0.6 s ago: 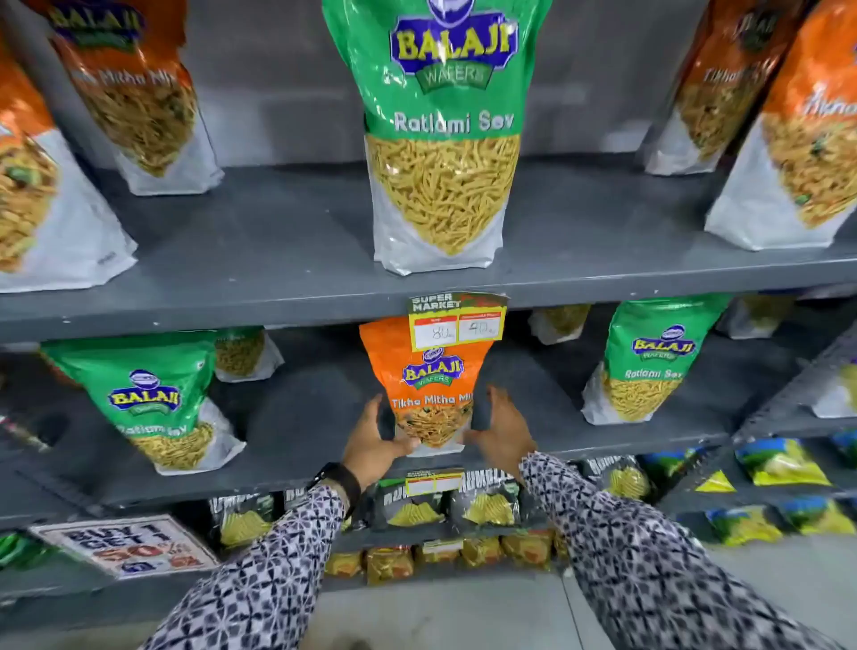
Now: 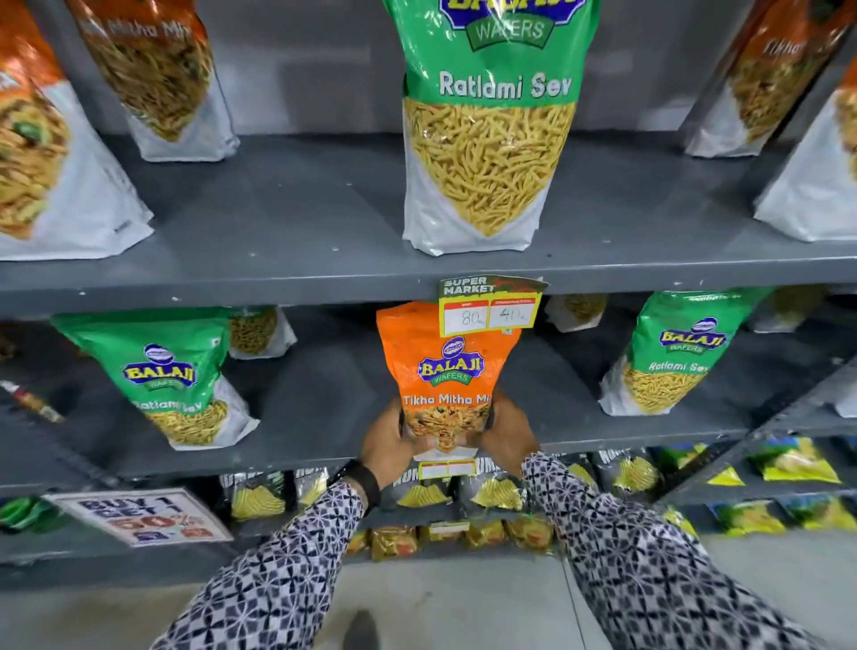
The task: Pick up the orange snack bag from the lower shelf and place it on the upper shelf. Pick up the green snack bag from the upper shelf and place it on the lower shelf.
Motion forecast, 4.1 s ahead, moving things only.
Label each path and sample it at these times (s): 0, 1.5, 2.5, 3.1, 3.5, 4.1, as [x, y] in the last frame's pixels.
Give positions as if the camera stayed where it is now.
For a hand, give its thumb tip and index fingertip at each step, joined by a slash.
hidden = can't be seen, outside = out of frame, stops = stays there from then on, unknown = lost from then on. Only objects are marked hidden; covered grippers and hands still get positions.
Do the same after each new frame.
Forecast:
orange Balaji Tikha Mitha Mix snack bag: [447, 378] [222, 48] [226, 67] stops
green Balaji Ratlami Sev snack bag: [487, 97] [487, 97] [487, 76] [534, 70] [483, 349] [460, 372]
left hand: [436, 444]/[424, 406] [227, 167]/[203, 132] [465, 187]/[413, 113] [500, 243]/[442, 147] [467, 459]/[427, 381] [446, 430]/[421, 385]
right hand: [450, 439]/[475, 397] [286, 176]/[306, 119] [529, 157]/[594, 79] [578, 239]/[610, 169] [514, 448]/[542, 400] [480, 425]/[497, 390]

